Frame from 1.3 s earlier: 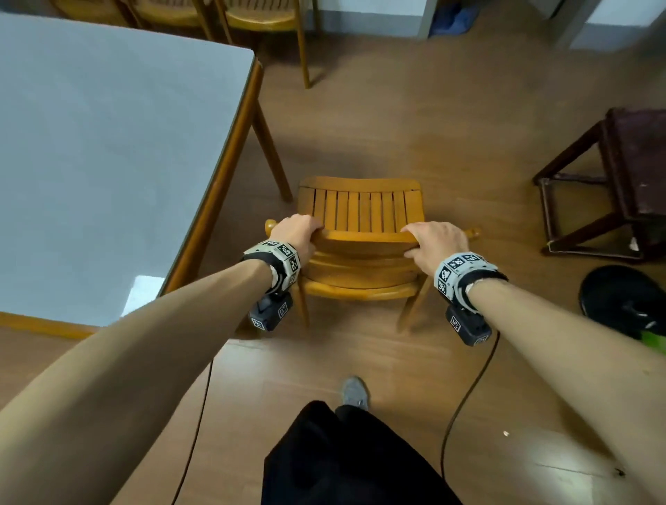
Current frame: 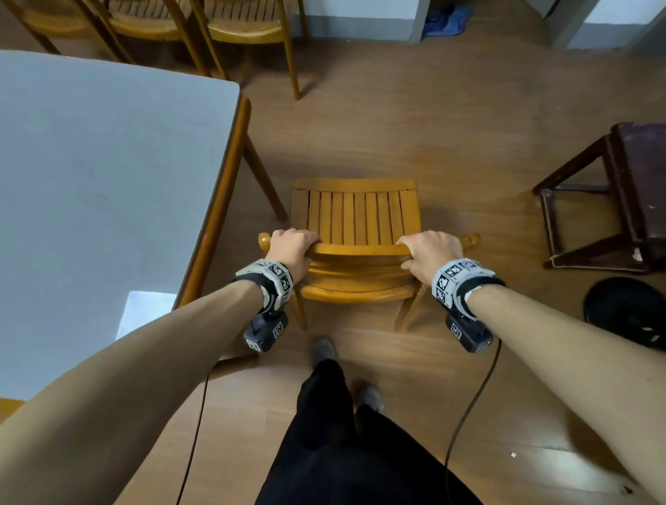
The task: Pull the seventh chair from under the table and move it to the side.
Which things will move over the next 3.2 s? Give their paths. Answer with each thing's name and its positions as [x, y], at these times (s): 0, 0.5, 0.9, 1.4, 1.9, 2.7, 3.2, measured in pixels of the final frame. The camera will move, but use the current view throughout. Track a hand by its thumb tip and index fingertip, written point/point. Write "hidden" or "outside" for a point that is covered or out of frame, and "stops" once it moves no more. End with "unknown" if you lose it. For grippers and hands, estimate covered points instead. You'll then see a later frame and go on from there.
wooden slatted chair: [356, 237] [352, 186] [342, 127] [347, 49] outside outside outside
left hand: [308, 254]/[319, 248] [304, 191]/[317, 186] [303, 134]/[313, 127] [310, 60]/[320, 59] outside outside outside
right hand: [401, 261]/[399, 252] [398, 200]/[399, 198] [382, 140]/[383, 136] [381, 68]/[381, 65] outside outside outside

